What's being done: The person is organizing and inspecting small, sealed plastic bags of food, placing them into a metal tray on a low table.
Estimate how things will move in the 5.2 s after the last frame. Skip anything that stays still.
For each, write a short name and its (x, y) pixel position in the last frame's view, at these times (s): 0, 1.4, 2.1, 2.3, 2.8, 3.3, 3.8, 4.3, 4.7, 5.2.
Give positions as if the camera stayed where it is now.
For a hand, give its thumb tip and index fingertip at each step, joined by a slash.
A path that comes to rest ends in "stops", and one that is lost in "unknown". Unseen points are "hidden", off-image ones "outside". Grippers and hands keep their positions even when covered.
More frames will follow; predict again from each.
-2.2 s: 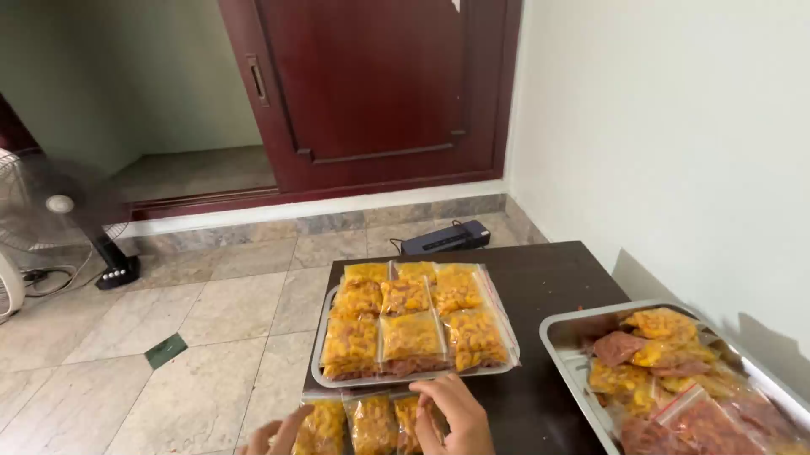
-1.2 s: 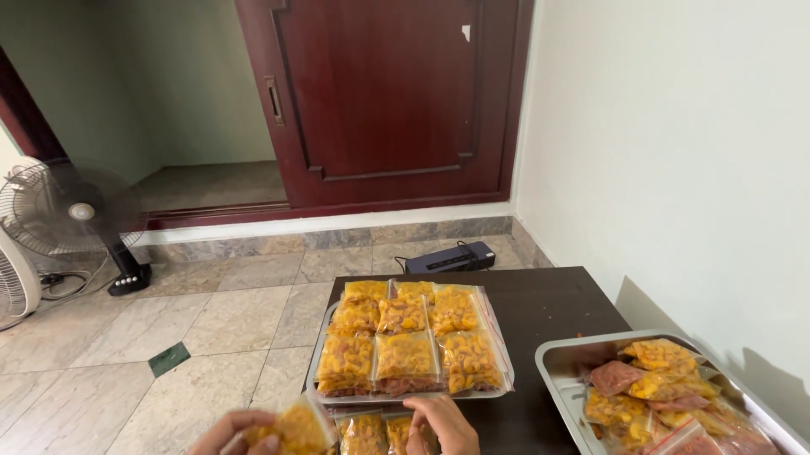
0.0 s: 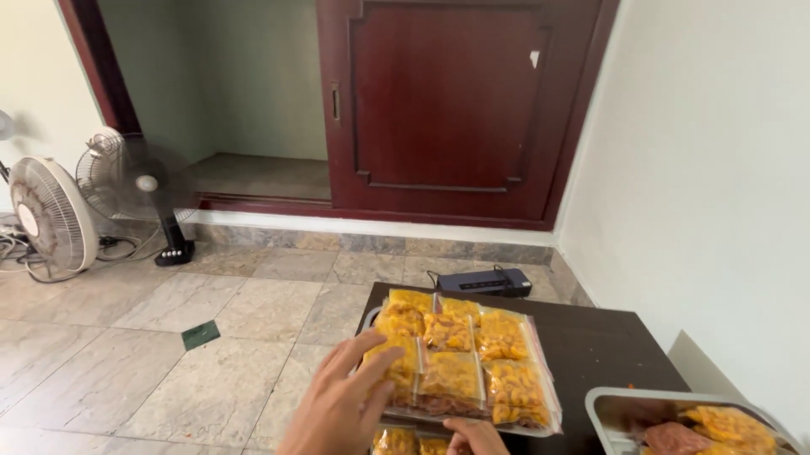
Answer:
small zip bag of yellow snacks: hidden (334, 439) (327, 436) (314, 428) (342, 328) (401, 316) stops
left hand: (387, 383)/(403, 354) outside/(337, 413) (318, 447)/(316, 413) (304, 434)/(310, 415) (331, 327)/(334, 306) (395, 312)/(399, 307) (408, 319)/(400, 289) (420, 335)/(419, 299) (431, 346)/(426, 311) (475, 358)/(465, 316)

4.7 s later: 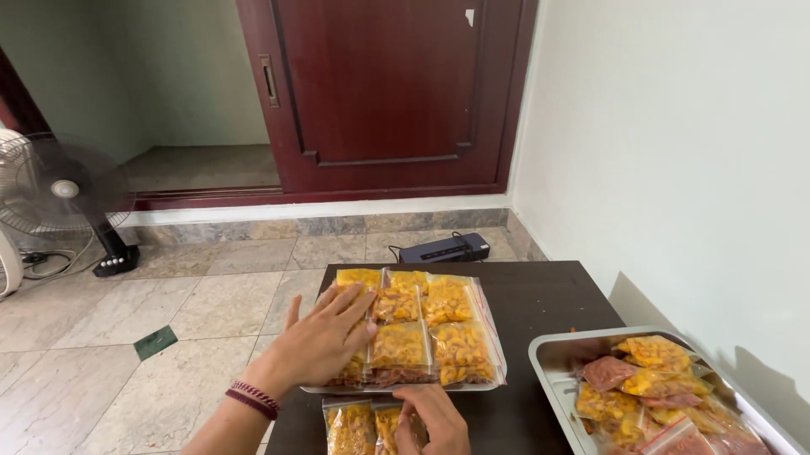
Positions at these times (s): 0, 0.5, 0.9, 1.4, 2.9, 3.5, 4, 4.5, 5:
small zip bag of yellow snacks: (349, 428) (349, 428) (349, 428) (353, 432) (320, 334) (434, 280) stops
left hand: (377, 323)/(373, 290) (421, 329)/(413, 290) (425, 328)/(424, 293) (370, 448)/(352, 437) (313, 321)/(315, 301) (437, 277)/(438, 272) (460, 274)/(458, 262) (353, 438)/(352, 417) outside/(374, 418)

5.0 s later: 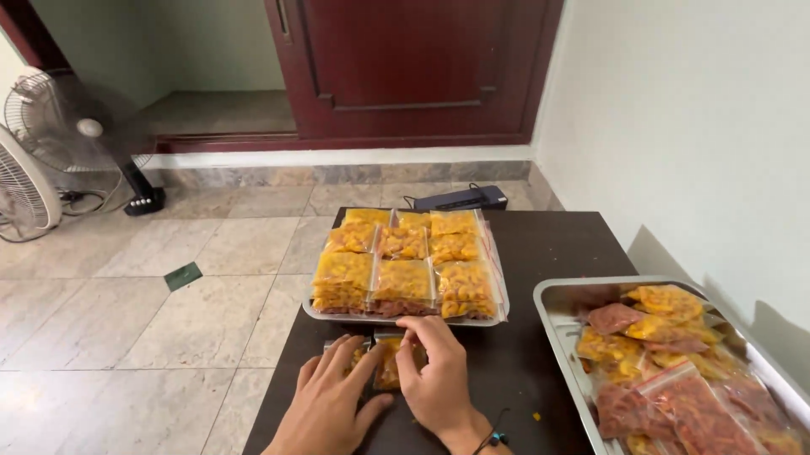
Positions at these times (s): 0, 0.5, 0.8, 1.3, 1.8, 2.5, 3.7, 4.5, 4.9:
small zip bag of yellow snacks: (351, 355) (348, 366) (342, 361) (334, 346) (296, 337) (408, 220) (402, 223) stops
left hand: (390, 393)/(387, 345) (367, 401)/(365, 341) (355, 385)/(358, 349) (327, 361)/(338, 357) (287, 350)/(290, 324) (410, 216)/(414, 205) (333, 411)/(331, 390) (338, 423)/(330, 397) (332, 423)/(324, 399)
right hand: (404, 336)/(395, 322) (405, 337)/(396, 323) (406, 337)/(396, 324) (405, 337)/(395, 324) (400, 339)/(389, 328) (396, 351)/(385, 337) (386, 362)/(381, 345) (388, 377)/(383, 349) (394, 357)/(384, 335)

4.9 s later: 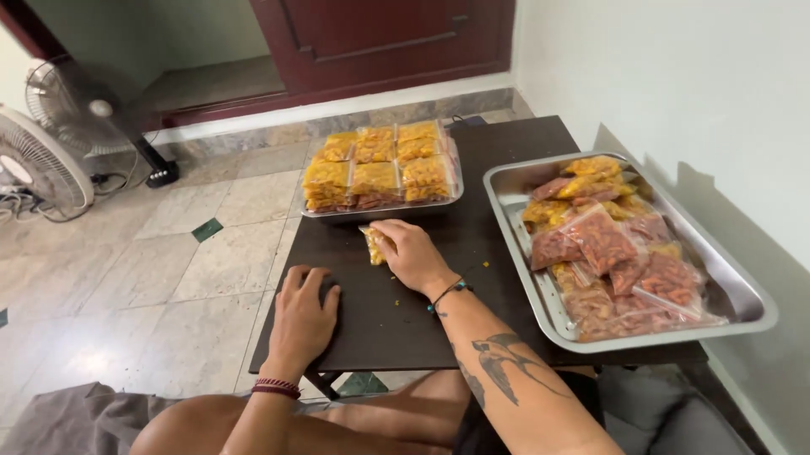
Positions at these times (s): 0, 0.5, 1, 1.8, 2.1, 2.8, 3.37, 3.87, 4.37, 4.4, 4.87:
small zip bag of yellow snacks: (377, 243) (376, 221) (330, 184) (338, 146) (341, 134) stops
small zip bag of yellow snacks: hidden (370, 258) (370, 258) (370, 258) (370, 258) (370, 258) (370, 258) (383, 257) (364, 263) (359, 259) (310, 177)
left hand: (336, 290)/(329, 277) (356, 253)/(357, 251) (319, 183)/(317, 180) (361, 128)/(355, 107) (362, 140)/(351, 125) (359, 136)/(348, 120) (350, 156)/(341, 146) (402, 266)/(408, 252) (366, 257)/(372, 259) (355, 257)/(363, 254) (307, 173)/(309, 159)
right hand: (378, 239)/(369, 224) (388, 213)/(378, 217) (395, 216)/(385, 209) (402, 219)/(382, 218) (404, 223)/(381, 220) (406, 223)/(387, 221) (415, 216)/(404, 224) (438, 212)/(422, 219) (447, 216)/(428, 218) stops

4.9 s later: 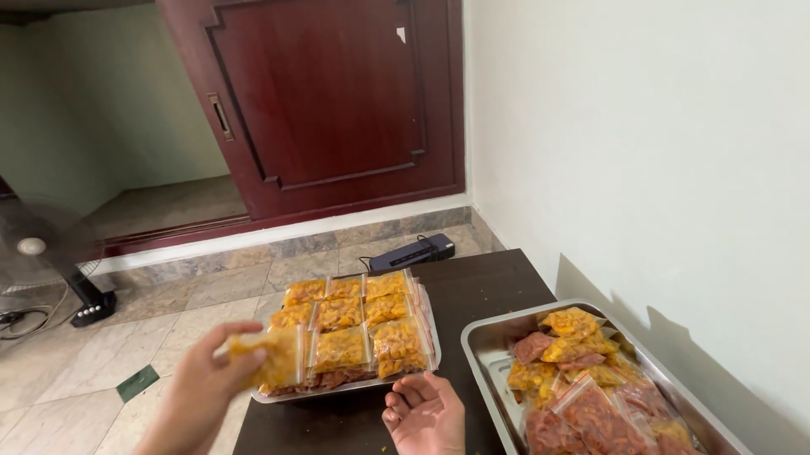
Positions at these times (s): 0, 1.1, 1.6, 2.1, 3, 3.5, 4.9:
small zip bag of yellow snacks: (268, 356) (294, 338) stops
small zip bag of yellow snacks: (570, 324) (570, 324) (570, 324) (567, 319) (560, 308) (389, 424) (307, 430)
left hand: (264, 358)/(268, 336) (314, 360)/(293, 313) unknown
right hand: (426, 374)/(406, 379) (418, 371)/(396, 377) (382, 381)/(371, 396) (504, 351)/(481, 334) (596, 325)/(589, 324) (414, 454)/(420, 449) outside

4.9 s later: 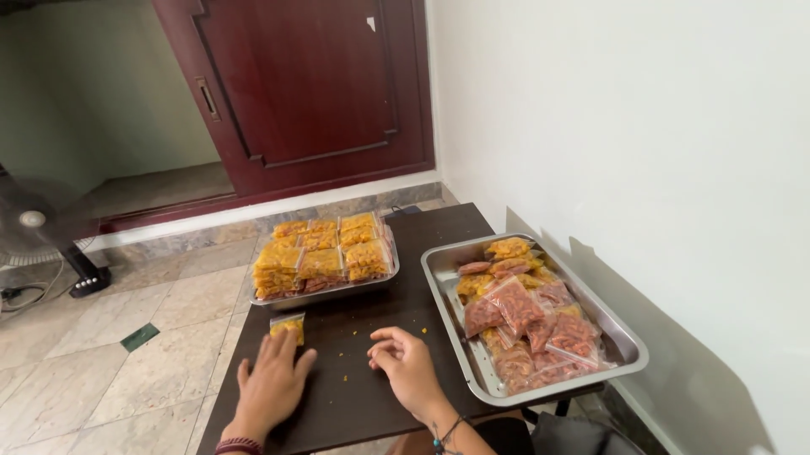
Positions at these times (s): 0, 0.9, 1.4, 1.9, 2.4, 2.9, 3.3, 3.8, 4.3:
small zip bag of yellow snacks: (509, 248) (509, 248) (509, 248) (498, 242) (474, 229) (318, 337) (316, 347) (323, 336) (316, 344)
left hand: (311, 347)/(292, 323) (318, 349)/(292, 323) (312, 347)/(284, 314) (312, 347)/(285, 320) (308, 345)/(285, 319) (320, 361)/(309, 343) (307, 358)/(302, 335) (317, 349)/(318, 346) (319, 352)/(318, 347)
right hand: (375, 349)/(369, 341) (356, 382)/(338, 365) (490, 231)/(486, 212) (496, 249)/(494, 246) (474, 225)/(474, 235) (328, 319)/(323, 329) (315, 357)/(315, 344) (323, 348)/(320, 338) (321, 346)/(320, 344)

